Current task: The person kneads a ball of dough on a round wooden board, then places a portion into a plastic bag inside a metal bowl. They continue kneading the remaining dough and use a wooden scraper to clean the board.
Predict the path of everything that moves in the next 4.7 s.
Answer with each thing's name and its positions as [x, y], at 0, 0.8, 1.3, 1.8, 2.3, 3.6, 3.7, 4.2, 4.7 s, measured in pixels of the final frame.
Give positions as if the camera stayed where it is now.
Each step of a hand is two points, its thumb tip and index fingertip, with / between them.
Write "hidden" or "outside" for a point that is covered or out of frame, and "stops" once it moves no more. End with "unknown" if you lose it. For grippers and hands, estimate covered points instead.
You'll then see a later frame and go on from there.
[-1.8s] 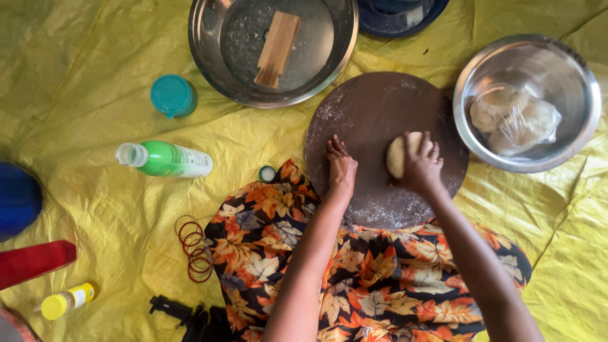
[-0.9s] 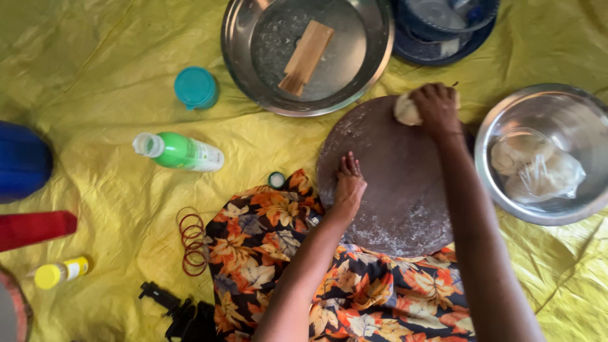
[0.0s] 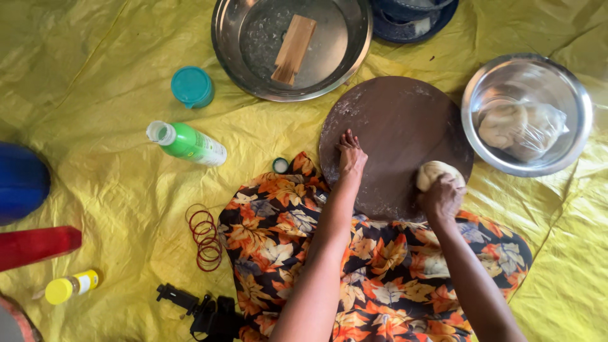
large dough ball: [440, 179] [402, 152] [391, 133] [386, 129] [407, 161] [405, 155] [404, 158] [396, 146] [399, 139]
left hand: [355, 152]/[355, 135] [356, 154]/[356, 134] [349, 159]/[359, 139] [354, 156]/[353, 137] [356, 154]/[356, 136] [352, 165]/[356, 140] [354, 160]/[355, 138] stops
right hand: [423, 194]/[449, 179] [423, 158]/[425, 158] [386, 147]/[388, 116] [386, 139]/[385, 118] [402, 183]/[426, 164] [410, 178]/[409, 160] [409, 178]/[413, 158] [392, 162]/[396, 126] [397, 149]/[401, 124]

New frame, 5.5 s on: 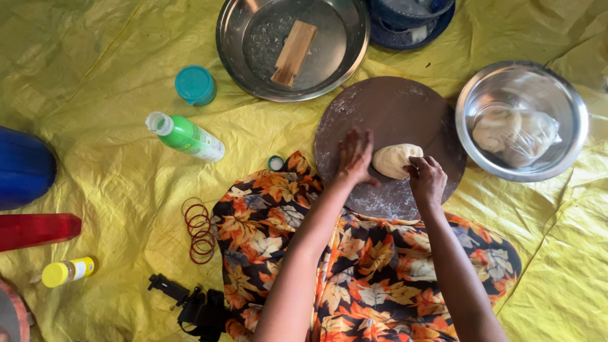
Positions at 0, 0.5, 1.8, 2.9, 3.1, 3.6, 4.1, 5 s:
large dough ball: [397, 161] [410, 159] [406, 162] [392, 165] [397, 160] [399, 164] [393, 168] [393, 168]
ridged wooden paddle: [295, 53] [295, 53] [295, 53] [296, 64] [314, 60] [334, 167] [328, 164] [333, 168]
left hand: [379, 187]/[366, 129] [411, 172]/[421, 146] [406, 174]/[419, 140] [299, 82]/[288, 82] [298, 90]/[296, 89] [321, 192]/[310, 163] [305, 171]/[316, 174] [307, 174]/[314, 175]
right hand: [405, 167]/[411, 160] [422, 175]/[424, 158] [437, 163]/[439, 163] [384, 189]/[378, 148] [389, 183]/[385, 141] [396, 152]/[418, 117] [350, 164]/[352, 157] [328, 178]/[328, 176]

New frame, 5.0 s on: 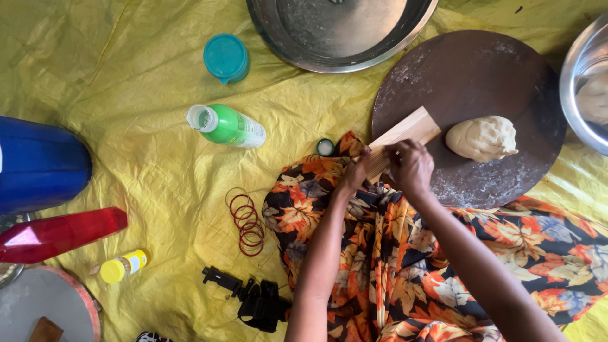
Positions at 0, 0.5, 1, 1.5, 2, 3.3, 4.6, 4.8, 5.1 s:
ridged wooden paddle: [401, 141] [400, 139] [398, 138] [392, 122] [394, 123] [399, 126] [405, 140] [408, 142] [404, 146]
left hand: [365, 146]/[368, 145] [354, 147]/[355, 145] [354, 145]/[362, 147] [358, 144]/[377, 156] [366, 147]/[383, 156] [373, 147]/[386, 156] [372, 151]/[379, 157] [375, 154]/[382, 166] [378, 152]/[385, 155]
right hand: [390, 150]/[389, 148] [385, 151]/[390, 142] [378, 160]/[379, 156] [373, 159]/[379, 153] [372, 155]/[381, 152] [385, 142]/[383, 138] [399, 147]/[401, 140] [401, 150]/[404, 144] [405, 138]/[411, 138]

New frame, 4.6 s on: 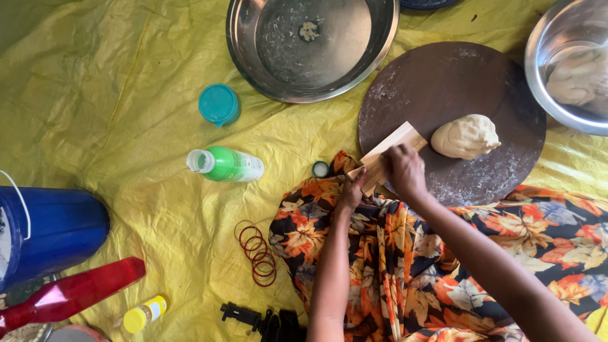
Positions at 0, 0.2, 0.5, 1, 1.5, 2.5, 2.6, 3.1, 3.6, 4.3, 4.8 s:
left hand: [363, 170]/[371, 175] [366, 172]/[376, 183] [368, 170]/[376, 171] [367, 169]/[374, 172] [363, 169]/[370, 173] [367, 167]/[373, 170] [366, 167]/[371, 169] [366, 165]/[372, 163] stops
right hand: [387, 163]/[387, 156] [389, 165]/[391, 159] [390, 153]/[396, 153] [404, 140]/[403, 137] [403, 140]/[404, 139] [422, 118]/[418, 107] [417, 124]/[415, 116] [410, 141]/[405, 136] [390, 170]/[386, 166] [416, 148]/[410, 137] [423, 140]/[416, 139]

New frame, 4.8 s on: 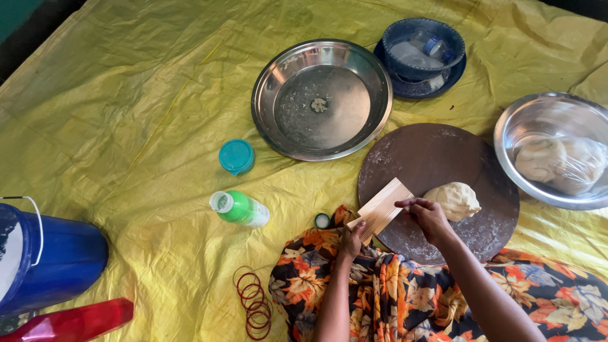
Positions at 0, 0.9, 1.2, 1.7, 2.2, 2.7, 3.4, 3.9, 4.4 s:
ridged wooden paddle: [381, 209] [381, 211] [381, 211] [384, 204] [389, 189] [388, 199] [380, 224] [380, 207] [377, 199]
small clear bottle with blue label: [432, 47] [432, 47] [432, 47] [432, 47] [432, 47] [432, 47] [416, 59] [443, 37] [418, 134]
small blue bottle cap: hidden hidden hidden hidden hidden hidden hidden [457, 79] [400, 168]
left hand: [362, 221]/[368, 220] [363, 222]/[370, 225] [362, 221]/[371, 225] [367, 217]/[371, 223] [365, 219]/[346, 208] [387, 218]/[367, 190] [391, 228]/[372, 186] [394, 215]/[374, 174] [396, 176]/[388, 171]
right hand: [410, 203]/[404, 203] [413, 192]/[409, 183] [397, 198]/[401, 197] [409, 182]/[409, 177] [410, 177]/[403, 172] [442, 146]/[436, 148] [428, 91]/[440, 65] [449, 83]/[458, 79] [408, 168]/[405, 165]

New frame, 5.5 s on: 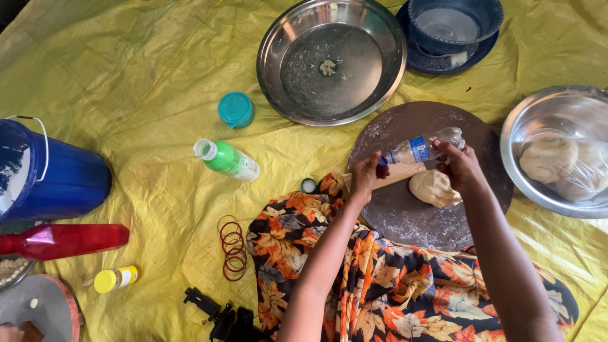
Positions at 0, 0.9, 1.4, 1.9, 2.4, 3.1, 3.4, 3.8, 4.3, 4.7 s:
small clear bottle with blue label: [422, 148] [362, 146] [318, 151] [333, 149] [343, 148] [378, 145] [367, 144] [341, 151] [308, 168] [326, 171]
small blue bottle cap: [383, 161] [339, 180] [337, 178] [338, 179] [337, 178] [338, 180] [338, 180] [338, 178] [334, 174] [331, 175]
left hand: [377, 155]/[384, 164] [343, 184]/[339, 179] [335, 179]/[337, 176] [336, 178]/[341, 173] [334, 178]/[341, 171] [335, 177]/[341, 171] [335, 178]/[341, 172] [334, 177]/[341, 170] [330, 174]/[337, 171] [325, 172]/[332, 174]
right hand: [436, 143]/[437, 145] [386, 165]/[406, 140] [358, 169]/[377, 142] [379, 168]/[402, 141] [391, 164]/[417, 142] [410, 156]/[436, 137] [400, 156]/[425, 136] [377, 165]/[399, 143] [345, 181]/[359, 156] [360, 179]/[379, 153]

